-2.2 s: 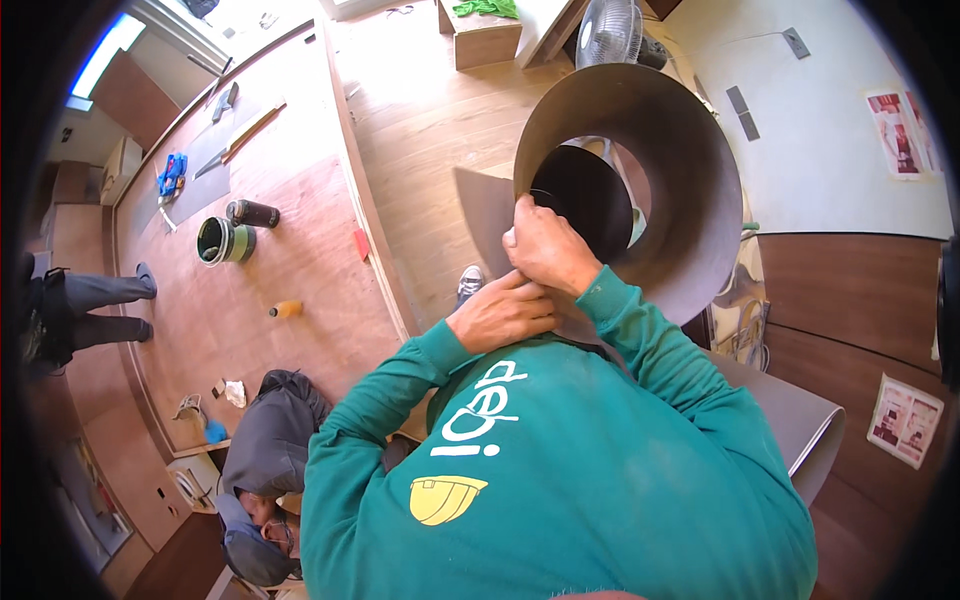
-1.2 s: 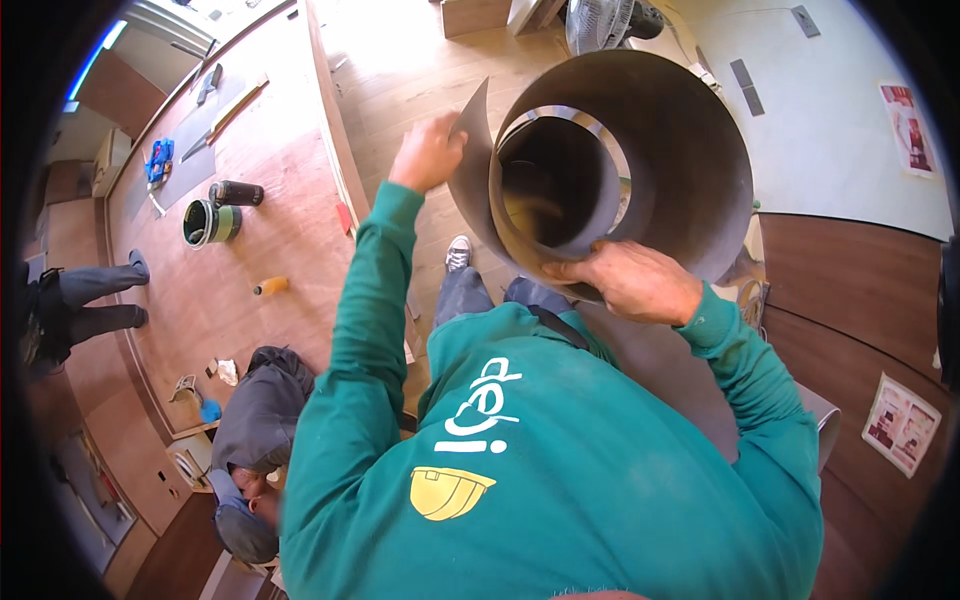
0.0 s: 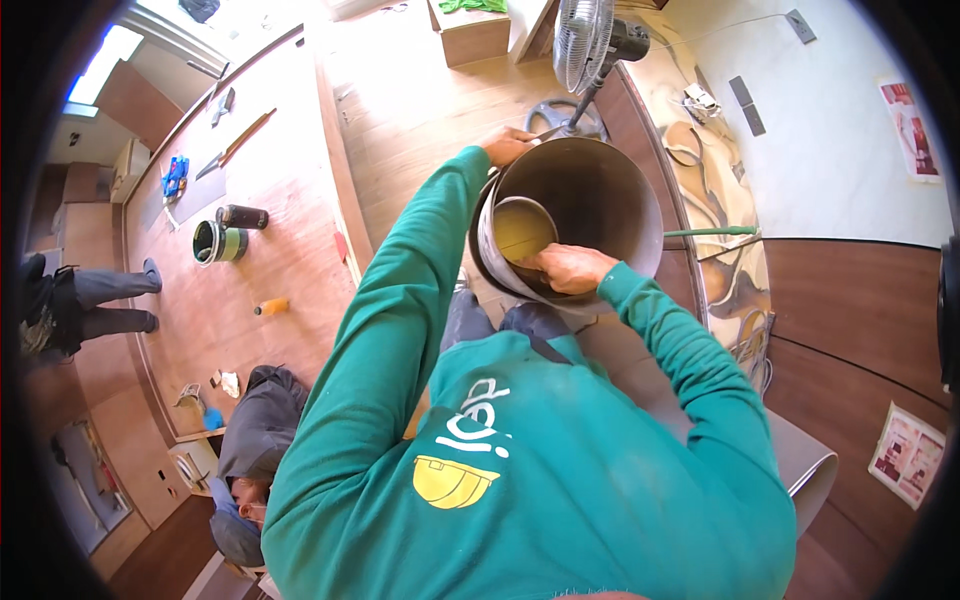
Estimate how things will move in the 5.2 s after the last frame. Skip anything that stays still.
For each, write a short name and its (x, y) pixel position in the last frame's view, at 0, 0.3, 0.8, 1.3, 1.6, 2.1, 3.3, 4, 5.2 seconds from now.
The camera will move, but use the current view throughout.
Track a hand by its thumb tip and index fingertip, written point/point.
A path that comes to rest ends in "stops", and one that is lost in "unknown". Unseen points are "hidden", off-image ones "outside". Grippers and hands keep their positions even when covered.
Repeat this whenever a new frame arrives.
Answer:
rolled brown laminate sheet: (567, 222) (552, 224) (533, 235) (531, 226) (587, 498) stops
left hand: (539, 144)/(539, 145) (510, 168)/(510, 172) (500, 216)/(486, 192) (492, 256)/(494, 271) (466, 261)/(446, 261) (524, 407)/(538, 392) (602, 592)/(625, 589) (600, 593)/(621, 590) (623, 599)/(630, 594)
right hand: (553, 271)/(521, 257) (537, 267)/(512, 254) (507, 275)/(495, 265) (542, 418)/(550, 412) (460, 455)/(465, 456) (455, 462)/(460, 461) (480, 560)/(481, 549) outside outside

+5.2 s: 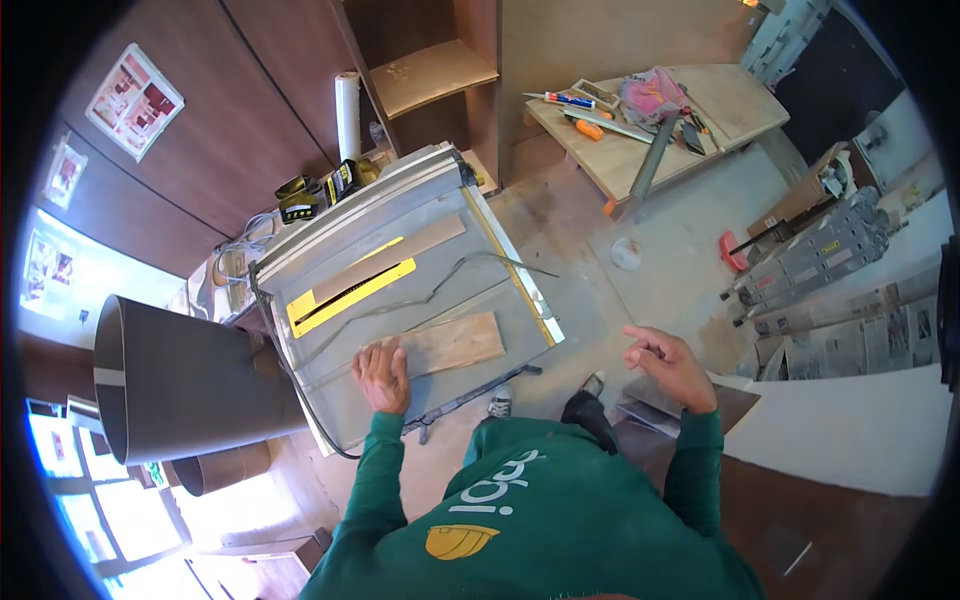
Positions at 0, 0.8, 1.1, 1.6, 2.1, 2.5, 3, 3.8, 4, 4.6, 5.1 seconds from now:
left hand: (406, 353)/(399, 340) (476, 299)/(447, 289) (482, 302)/(446, 294) (462, 283)/(423, 291) (444, 280)/(419, 292) (442, 288)/(421, 302) (438, 299)/(421, 310) (438, 299)/(421, 307) (439, 302)/(423, 309) (434, 301)/(417, 308) (427, 318)/(410, 331)
right hand: (638, 355)/(628, 332) (725, 257)/(714, 243) (659, 217)/(641, 205) (605, 196)/(586, 195) (560, 199)/(540, 206) (554, 180)/(538, 184) (591, 207)/(592, 209) (612, 229)/(609, 228) (611, 227)/(607, 226) (610, 225)/(607, 227) (616, 222)/(618, 227)

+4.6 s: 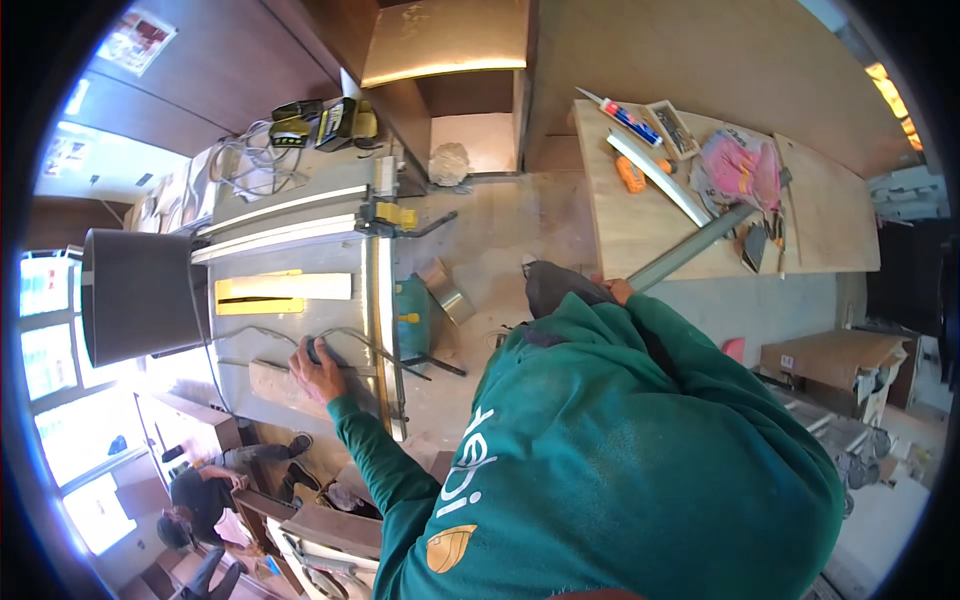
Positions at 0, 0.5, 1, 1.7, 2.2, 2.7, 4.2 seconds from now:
flat metal hand file: (782, 240) (782, 240) (782, 240) (782, 240) (782, 240) (782, 240) (561, 184)
left hand: (320, 342)/(306, 339) (309, 354)/(298, 354) (292, 356)/(279, 361) (291, 343)/(274, 343) (322, 354)/(299, 342) (552, 376)/(548, 362) (475, 289)/(461, 272)
right hand: (593, 290)/(591, 288) (603, 288)/(604, 293) (633, 280)/(654, 293) (614, 367)/(622, 370) (682, 334)/(686, 335) (746, 286)/(751, 286) (603, 191)/(602, 186)

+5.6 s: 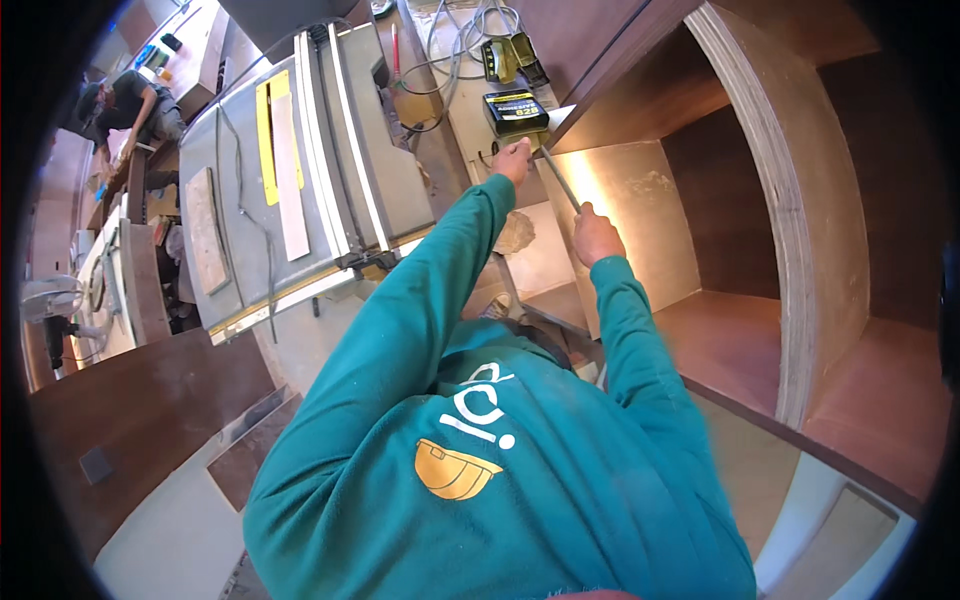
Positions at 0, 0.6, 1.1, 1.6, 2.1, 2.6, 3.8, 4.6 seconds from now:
flat metal hand file: (564, 186) (559, 185) (555, 172) (554, 170) (540, 163) (562, 188) (561, 187) (559, 179)
left hand: (526, 139)/(528, 142) (536, 147)/(536, 148) (534, 146)/(533, 151) (535, 146)/(533, 151) (521, 141)/(522, 143) (538, 160)/(542, 164) (544, 161)/(541, 163) (521, 154)/(522, 156)
right hand: (582, 222)/(586, 216) (579, 226)/(585, 218) (566, 194)/(577, 195) (567, 197)/(575, 196) (551, 186)/(556, 187) (578, 224)/(584, 222) (577, 215)/(582, 210) (571, 205)/(578, 205)

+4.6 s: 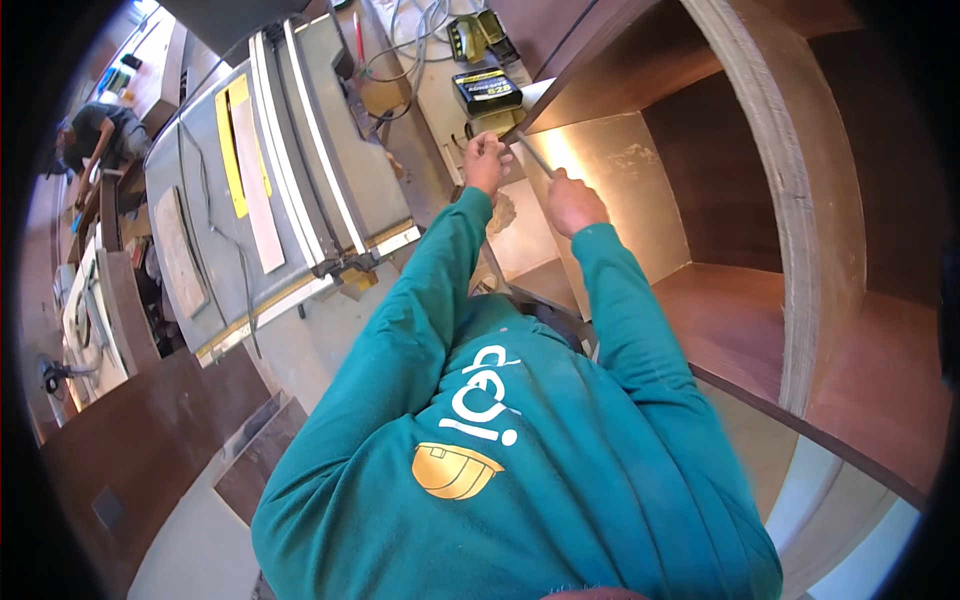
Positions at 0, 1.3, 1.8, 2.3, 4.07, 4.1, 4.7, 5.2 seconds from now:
flat metal hand file: (538, 160) (527, 158) (541, 167) (538, 175) (525, 161) (524, 158) (536, 163) (541, 181)
left hand: (497, 137)/(497, 138) (497, 140)/(500, 145) (522, 153)/(525, 156) (518, 144)/(510, 150) (506, 151)/(518, 151) (508, 152)/(519, 152) (518, 168)/(521, 168) (523, 157)/(520, 164)

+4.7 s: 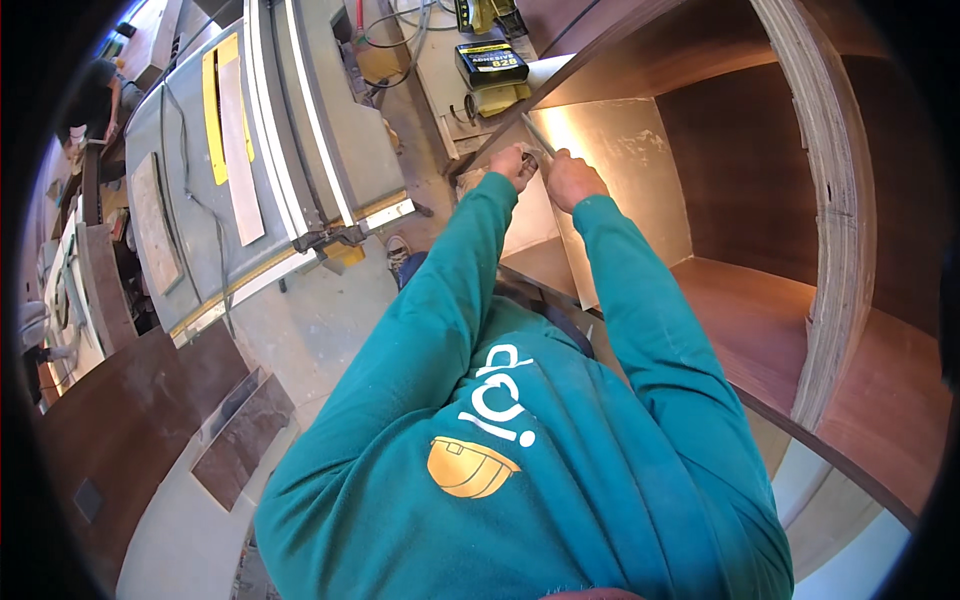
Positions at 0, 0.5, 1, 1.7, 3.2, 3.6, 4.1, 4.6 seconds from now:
flat metal hand file: (542, 139) (546, 158) (544, 153) (537, 147) (543, 173) (557, 175) (547, 187) (565, 198)
left hand: (520, 144)/(523, 144) (527, 132)/(523, 140) (533, 125)/(524, 133) (525, 123)/(522, 133) (530, 149)/(525, 154) (543, 152)/(531, 158) (535, 163)/(537, 165) (551, 174)/(542, 173)
right hand: (557, 167)/(566, 164) (561, 181)/(564, 179) (557, 168)/(565, 167) (552, 168)/(559, 164) (561, 197)/(565, 194) (575, 202)/(585, 200) (567, 211)/(572, 208) (583, 223)/(593, 224)

